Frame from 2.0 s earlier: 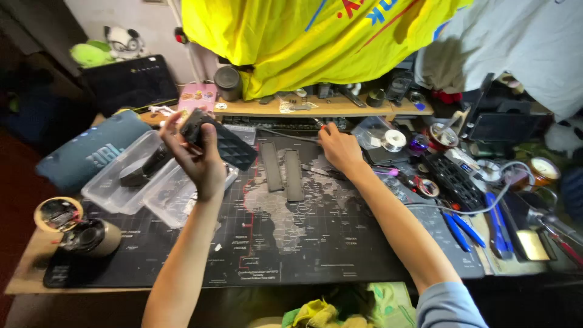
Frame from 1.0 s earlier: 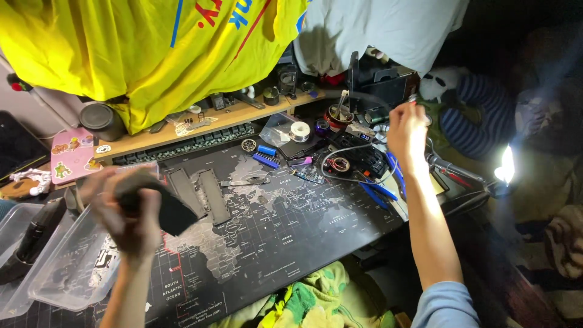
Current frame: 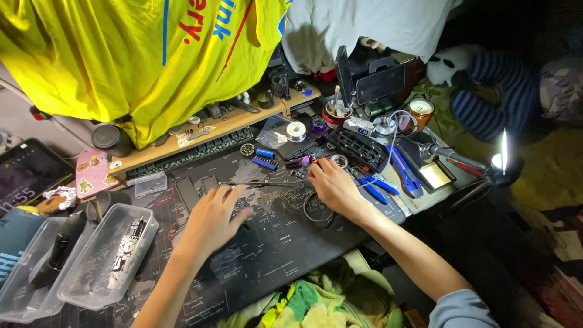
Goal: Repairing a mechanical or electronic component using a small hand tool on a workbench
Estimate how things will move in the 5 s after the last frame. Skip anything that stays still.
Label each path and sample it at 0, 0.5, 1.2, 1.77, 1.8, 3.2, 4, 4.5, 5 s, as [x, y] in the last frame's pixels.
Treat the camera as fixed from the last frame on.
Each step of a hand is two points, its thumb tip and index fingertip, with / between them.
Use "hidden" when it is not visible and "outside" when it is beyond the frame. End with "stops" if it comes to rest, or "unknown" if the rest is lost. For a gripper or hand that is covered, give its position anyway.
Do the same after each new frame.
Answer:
gray charging cable: [315, 217] [321, 224] [328, 226] [322, 227] [322, 228] [326, 240] stops
smartphone in a dark case: [343, 75] [343, 75] [343, 75] [328, 71] [324, 68] [286, 90] [301, 100] [325, 109] [323, 107]
left hand: [251, 212]/[244, 189] [227, 187]/[234, 181] [331, 69]/[323, 52] [327, 73]/[324, 75] [322, 71]/[320, 75] [271, 96]/[290, 78] [275, 98]/[302, 80] [311, 102]/[338, 97] [308, 103]/[335, 99]
right hand: [309, 180]/[313, 177] [319, 157]/[316, 155] [383, 96]/[357, 97] [377, 95]/[365, 86] [375, 95]/[364, 86] [314, 126]/[304, 132] [308, 134]/[316, 104] [334, 123]/[359, 90] [334, 122]/[352, 90]

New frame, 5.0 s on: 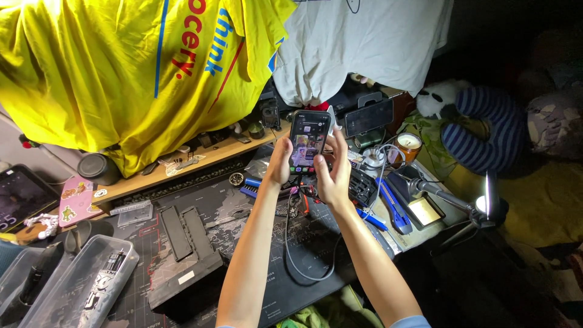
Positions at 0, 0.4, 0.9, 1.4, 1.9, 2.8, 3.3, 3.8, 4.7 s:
gray charging cable: [308, 278] [307, 278] [306, 278] [307, 277] [307, 279] [352, 128] hidden hidden [350, 140]
smartphone in a dark case: [309, 141] [311, 143] [311, 142] [311, 141] [317, 129] [405, 30] hidden hidden [336, 98]
left hand: [291, 138]/[319, 134] [292, 137]/[321, 134] [293, 138]/[321, 140] [290, 134]/[318, 128] [304, 130]/[315, 109] [319, 177]/[313, 171] [340, 185]/[341, 178] [383, 174]/[377, 159] [378, 180]/[378, 174]
right hand: [318, 157]/[336, 126] [311, 155]/[321, 128] [302, 160]/[329, 127] [318, 154]/[328, 131] [306, 150]/[331, 115] [403, 35]/[472, 27] unknown

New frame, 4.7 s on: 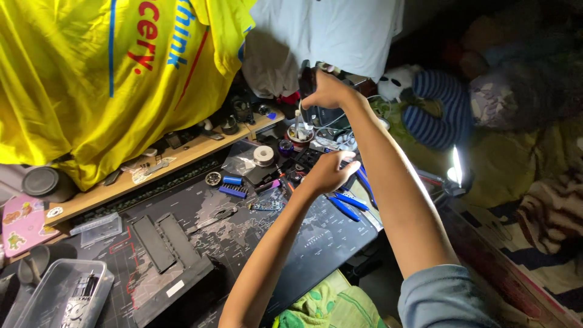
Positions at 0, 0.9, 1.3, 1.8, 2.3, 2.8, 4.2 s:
black speaker body: [175, 291] [175, 291] [175, 291] [175, 291] [144, 273] [174, 276] [179, 285]
smartphone in a dark case: [308, 84] [299, 99] stops
orange and black screwdriver: [289, 184] hidden hidden [280, 187] [208, 172] [194, 196] [196, 228]
left hand: [358, 162]/[355, 156] [329, 204]/[334, 174] [211, 276]/[204, 237] [201, 254]/[194, 237] [122, 239]/[142, 222] [156, 240]/[173, 226] [207, 278]/[204, 254]
right hand: [303, 108]/[309, 81] [295, 96]/[314, 50] [241, 175]/[228, 170] [278, 193]/[285, 182] [205, 173]/[202, 164] [198, 199]/[205, 165] [199, 233]/[194, 206]

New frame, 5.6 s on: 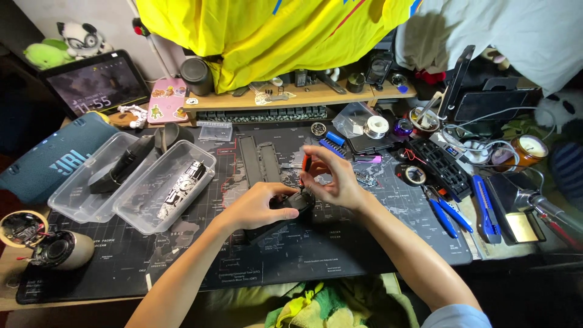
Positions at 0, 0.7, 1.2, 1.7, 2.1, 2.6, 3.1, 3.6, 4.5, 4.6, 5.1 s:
left hand: [297, 213]/[298, 194] [297, 214]/[297, 195] [297, 215]/[297, 194] [296, 215]/[297, 193] [296, 215]/[297, 194] [297, 210]/[299, 193] [297, 210]/[299, 194] [297, 209]/[298, 193] [296, 210]/[299, 193] [295, 204]/[298, 192] [248, 151]/[261, 154]

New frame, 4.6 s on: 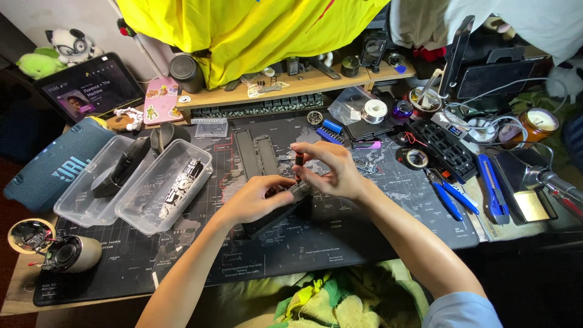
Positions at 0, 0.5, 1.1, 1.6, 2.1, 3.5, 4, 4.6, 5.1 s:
left hand: [291, 197]/[295, 184] [240, 146]/[253, 148] [247, 150]/[255, 151] [250, 153]/[258, 152] [251, 153]/[258, 153] [258, 157]/[263, 156] [259, 160]/[264, 158] [268, 166]/[274, 163] [288, 190]/[292, 184]
right hand: [295, 167]/[293, 147] [291, 168]/[290, 144] [291, 172]/[290, 140] [294, 172]/[288, 136] [292, 174]/[286, 138] [293, 169]/[290, 129] [296, 171]/[287, 132] [290, 174]/[282, 151] [292, 176]/[285, 149]

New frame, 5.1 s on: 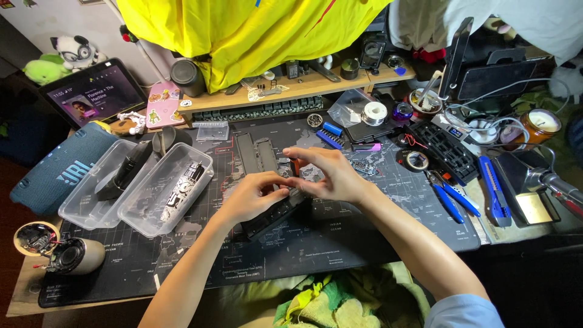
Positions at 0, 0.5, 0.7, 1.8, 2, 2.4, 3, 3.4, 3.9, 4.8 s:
orange and black screwdriver: [295, 169] [294, 168] [293, 172] [298, 164] [296, 165] [311, 148] [301, 156] [298, 160] [300, 158] [297, 161]
right hand: [291, 179]/[285, 151] [294, 176]/[283, 152] [288, 182]/[282, 157] [294, 172]/[288, 143] [292, 174]/[286, 146] [302, 158]/[311, 117] [294, 165]/[298, 128] [291, 167]/[293, 135] [293, 167]/[295, 135] [291, 168]/[289, 138]

